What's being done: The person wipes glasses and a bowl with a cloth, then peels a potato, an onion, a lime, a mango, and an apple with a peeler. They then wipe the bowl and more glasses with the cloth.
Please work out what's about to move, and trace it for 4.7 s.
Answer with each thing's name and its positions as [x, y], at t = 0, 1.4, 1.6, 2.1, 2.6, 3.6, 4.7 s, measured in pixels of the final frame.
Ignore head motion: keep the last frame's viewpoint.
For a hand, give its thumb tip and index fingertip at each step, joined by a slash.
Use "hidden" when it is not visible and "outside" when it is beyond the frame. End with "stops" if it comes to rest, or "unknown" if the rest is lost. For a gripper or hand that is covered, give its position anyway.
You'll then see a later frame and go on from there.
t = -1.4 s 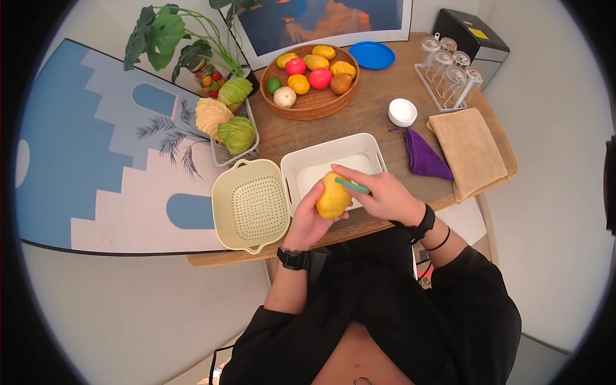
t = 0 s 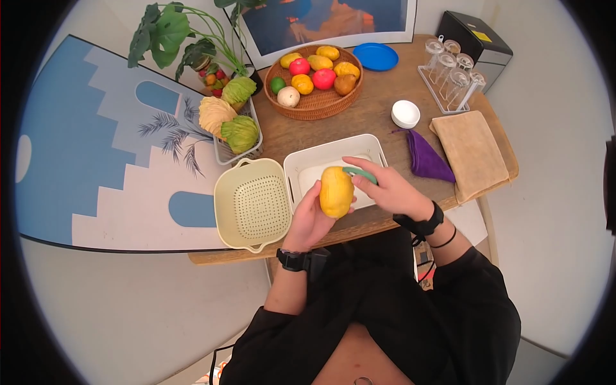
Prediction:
green peeler: [361, 174] [348, 202] [356, 179] [349, 203] [357, 177] stops
left hand: [316, 181]/[342, 176] [315, 177]/[337, 169] [319, 185]/[339, 174] [316, 179]/[337, 169] [318, 187]/[335, 172] [323, 197]/[337, 178] [320, 184]/[344, 179]
right hand: [353, 185]/[344, 163] [350, 203]/[336, 168] [353, 187]/[340, 160] [352, 206]/[336, 170] [351, 186]/[340, 160] stops

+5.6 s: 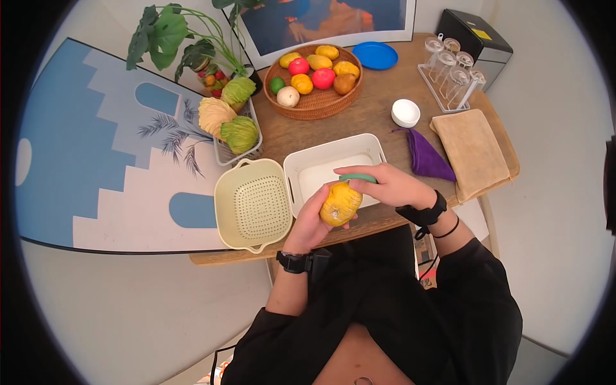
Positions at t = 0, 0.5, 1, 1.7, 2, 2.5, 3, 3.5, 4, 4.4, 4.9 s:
yellow potato: [341, 203] [334, 179] [339, 192] [336, 187] [347, 181] [360, 182] [356, 163] [254, 186] [239, 192] stops
green peeler: [358, 178] [348, 204] [362, 175] [373, 167] [378, 172] [386, 169] [395, 159] [385, 171] [371, 193] [362, 196] [409, 178]
left hand: [319, 184]/[346, 184] [312, 175]/[340, 168] [320, 184]/[340, 173] [343, 196]/[331, 168] [345, 193]/[339, 162] [351, 188]/[353, 165] [358, 182]/[359, 165] [265, 201]/[249, 174] [262, 208]/[249, 192] [324, 163]/[315, 138] [357, 87]/[347, 69]
right hand: [352, 189]/[337, 162] [351, 207]/[338, 169] [356, 186]/[345, 150] [369, 171]/[370, 137] [373, 176]/[374, 145] [375, 175]/[371, 151] [387, 167]/[382, 152] [385, 178]/[378, 165] [369, 200]/[364, 182] [359, 204]/[353, 189] [404, 185]/[396, 201]

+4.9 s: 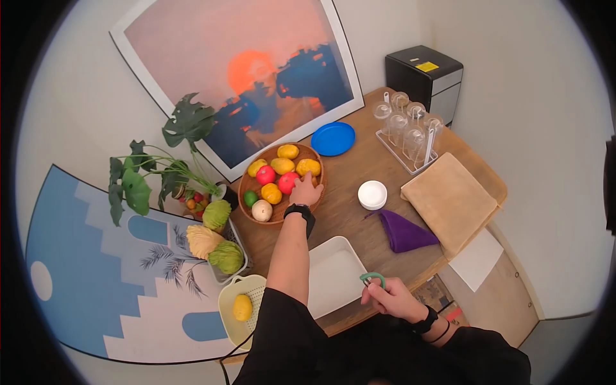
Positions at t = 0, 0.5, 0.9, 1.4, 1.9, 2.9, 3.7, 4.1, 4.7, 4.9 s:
green peeler: [372, 279] [370, 264] [345, 267] [338, 286] [344, 284] [339, 289] [337, 293] [338, 289] [336, 296] [335, 298]
brown pear: [310, 181] [304, 180] [317, 285] [319, 283] [327, 280] [317, 290] [314, 293] [322, 298] [315, 288] [314, 292]
left hand: [319, 186]/[306, 170] [308, 186]/[300, 172] [320, 291]/[308, 273] [324, 295]/[305, 276] [335, 295]/[313, 274] [321, 304]/[300, 285] [329, 309]/[301, 284] [333, 313]/[314, 285] [302, 296]/[302, 282] [311, 299]/[300, 281]
right hand: [368, 288]/[365, 303] [365, 271]/[361, 286] [339, 281]/[334, 277] [339, 299]/[334, 289] [344, 299]/[342, 292] [334, 296]/[327, 286] [330, 300]/[322, 287] [330, 296]/[324, 283] [333, 301]/[329, 285] [333, 303]/[327, 286]

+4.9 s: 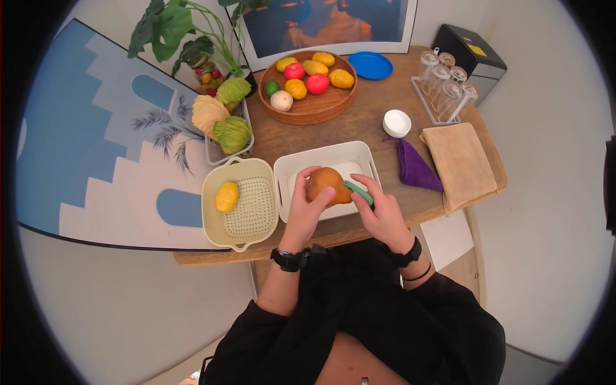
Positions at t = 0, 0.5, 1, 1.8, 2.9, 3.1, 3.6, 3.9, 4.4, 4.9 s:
green peeler: [359, 192] [357, 195] [360, 195] [358, 201] [347, 213] [351, 210] [348, 210] [343, 210] [343, 215] [343, 222]
brown pear: [328, 186] [332, 192] [330, 192] [326, 195] [326, 200] [327, 196] [334, 192] [328, 191] [327, 196] [331, 202]
left hand: [330, 188]/[320, 168] [349, 212]/[325, 169] [333, 204]/[323, 172] [298, 182]/[317, 170] [308, 182]/[342, 186] [306, 180]/[337, 178] [311, 180]/[337, 176] [304, 179]/[334, 176] [306, 180]/[337, 180] [315, 181]/[343, 194]
right hand: [355, 196]/[354, 176] [356, 201]/[352, 178] [357, 202]/[352, 176] [355, 208]/[349, 175] [349, 216]/[337, 185] [351, 214]/[341, 182] [349, 215]/[338, 182] [344, 214]/[338, 181] [344, 217]/[337, 183] [344, 224]/[331, 191]

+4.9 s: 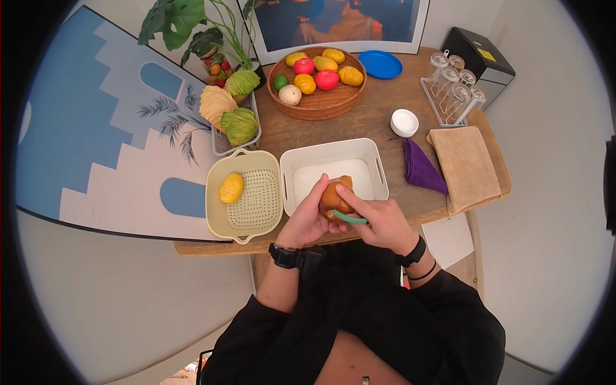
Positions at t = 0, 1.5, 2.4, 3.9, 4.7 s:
left hand: [323, 175]/[350, 189] [321, 177]/[347, 186] [324, 178]/[348, 183] [335, 191]/[345, 183] [352, 227]/[347, 179]
right hand: [350, 219]/[339, 185] [352, 218]/[343, 184] [354, 220]/[343, 189] [356, 213]/[353, 180] [356, 217]/[354, 179]

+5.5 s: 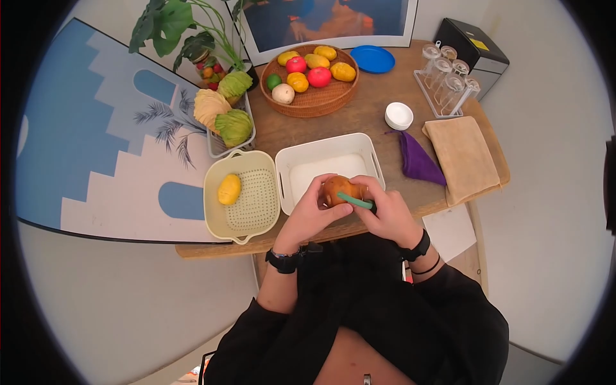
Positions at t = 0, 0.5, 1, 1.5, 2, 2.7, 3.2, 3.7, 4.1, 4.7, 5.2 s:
green peeler: [355, 200] [354, 201] [354, 200] [354, 199] [356, 199] [358, 197] [359, 196] [360, 196] [360, 195] [358, 194] [362, 189]

